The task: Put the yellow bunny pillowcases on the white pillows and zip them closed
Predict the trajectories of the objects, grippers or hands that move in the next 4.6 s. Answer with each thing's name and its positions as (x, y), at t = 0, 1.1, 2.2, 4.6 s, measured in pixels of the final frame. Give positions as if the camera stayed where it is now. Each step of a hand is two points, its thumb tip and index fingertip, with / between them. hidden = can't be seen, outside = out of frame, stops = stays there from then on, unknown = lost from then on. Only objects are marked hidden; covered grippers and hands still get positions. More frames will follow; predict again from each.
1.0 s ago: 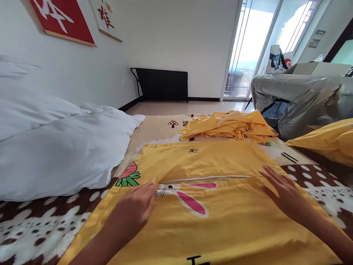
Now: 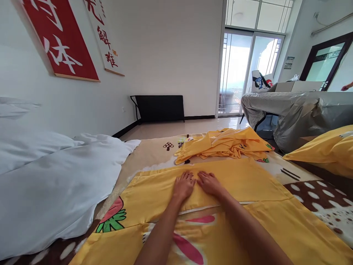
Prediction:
left hand: (194, 178)/(192, 173) (168, 177)/(164, 171) (148, 180)/(147, 172) (220, 219)/(223, 226)
right hand: (198, 178)/(196, 173) (225, 169)/(222, 165) (246, 167)/(246, 161) (192, 214)/(188, 199)

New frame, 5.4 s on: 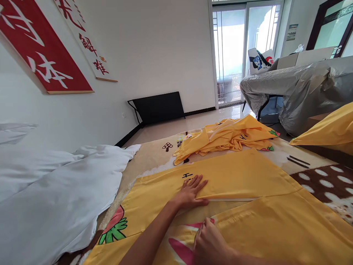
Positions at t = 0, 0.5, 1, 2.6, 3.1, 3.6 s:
yellow bunny pillowcase: (212, 213) (214, 206) (215, 211) outside stops
white pillow: (63, 202) (63, 202) (63, 202) hidden (267, 186) (226, 203)
left hand: (208, 204)/(208, 181) (202, 186)/(198, 170) (196, 180)/(192, 169) unknown
right hand: (196, 252)/(196, 253) (182, 246)/(191, 241) unknown

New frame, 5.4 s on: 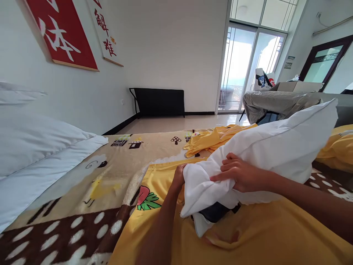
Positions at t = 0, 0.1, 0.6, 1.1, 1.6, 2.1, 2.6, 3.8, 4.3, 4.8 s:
white pillow: (265, 162) (269, 159) (269, 164) (263, 152) (255, 162) (257, 168) (253, 171) stops
left hand: (194, 164)/(194, 169) (194, 168)/(190, 173) (184, 177)/(185, 175) (208, 169)/(209, 167) (191, 164)/(193, 157) (216, 176)/(210, 148) (206, 174)/(193, 146) (182, 152)/(182, 155) (190, 159)/(198, 158) (172, 152)/(171, 154)
right hand: (229, 181)/(211, 182) (232, 188)/(217, 190) (229, 204)/(216, 191) (248, 141)/(240, 138) (230, 147)/(229, 149) (223, 157)/(216, 155) (227, 171)/(216, 161) (211, 178)/(214, 182) (210, 165)/(211, 171) (226, 188)/(211, 168)

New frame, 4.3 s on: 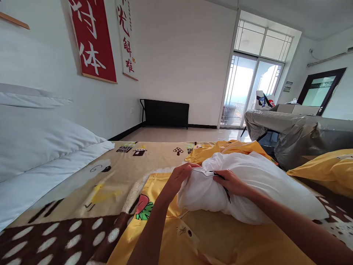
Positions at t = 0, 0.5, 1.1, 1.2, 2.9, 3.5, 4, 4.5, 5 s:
yellow bunny pillowcase: (215, 232) (215, 232) (215, 232) (215, 232) (215, 232) (185, 217) (174, 211) (184, 227) outside
white pillow: (248, 185) (250, 186) (250, 184) (247, 188) (269, 201) (270, 202) (266, 205) (270, 203) (285, 209)
left hand: (195, 168)/(201, 169) (178, 161)/(176, 164) (184, 161)/(182, 165) (184, 161)/(182, 166) (237, 260)/outside unknown
right hand: (212, 176)/(212, 183) (226, 202)/(212, 180) (223, 194)/(218, 170) (206, 202)/(200, 180) (221, 199)/(226, 193) (230, 191)/(236, 192) (208, 244)/(217, 236) (205, 200)/(202, 200) (207, 194)/(208, 195)

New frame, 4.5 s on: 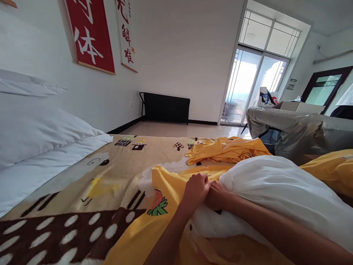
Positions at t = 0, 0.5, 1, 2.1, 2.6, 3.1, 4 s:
yellow bunny pillowcase: (188, 228) outside outside hidden outside (209, 233) (223, 258)
white pillow: (276, 202) (291, 210) (319, 214) (303, 224) (300, 218) (297, 214) (306, 219)
left hand: (210, 182)/(207, 187) (181, 204)/(184, 194) (195, 189)/(195, 187) unknown
right hand: (206, 197)/(203, 197) (209, 191)/(210, 192) (212, 204)/(215, 199) (222, 204)/(220, 203) unknown

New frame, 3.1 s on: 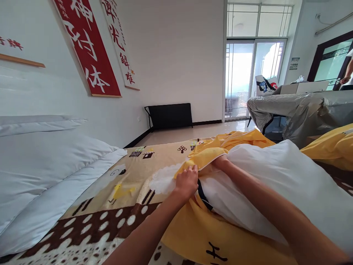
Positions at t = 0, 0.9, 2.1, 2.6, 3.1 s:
yellow bunny pillowcase: (199, 213) (202, 226) hidden (192, 186) (198, 196)
white pillow: (276, 191) (280, 194) (277, 188) (261, 180) (265, 181)
left hand: (192, 181)/(196, 173) (198, 186)/(201, 178) unknown
right hand: (203, 165)/(202, 159) (218, 217)/(210, 211) (209, 218)/(204, 211) (209, 193)/(200, 194) (211, 181)/(209, 182)

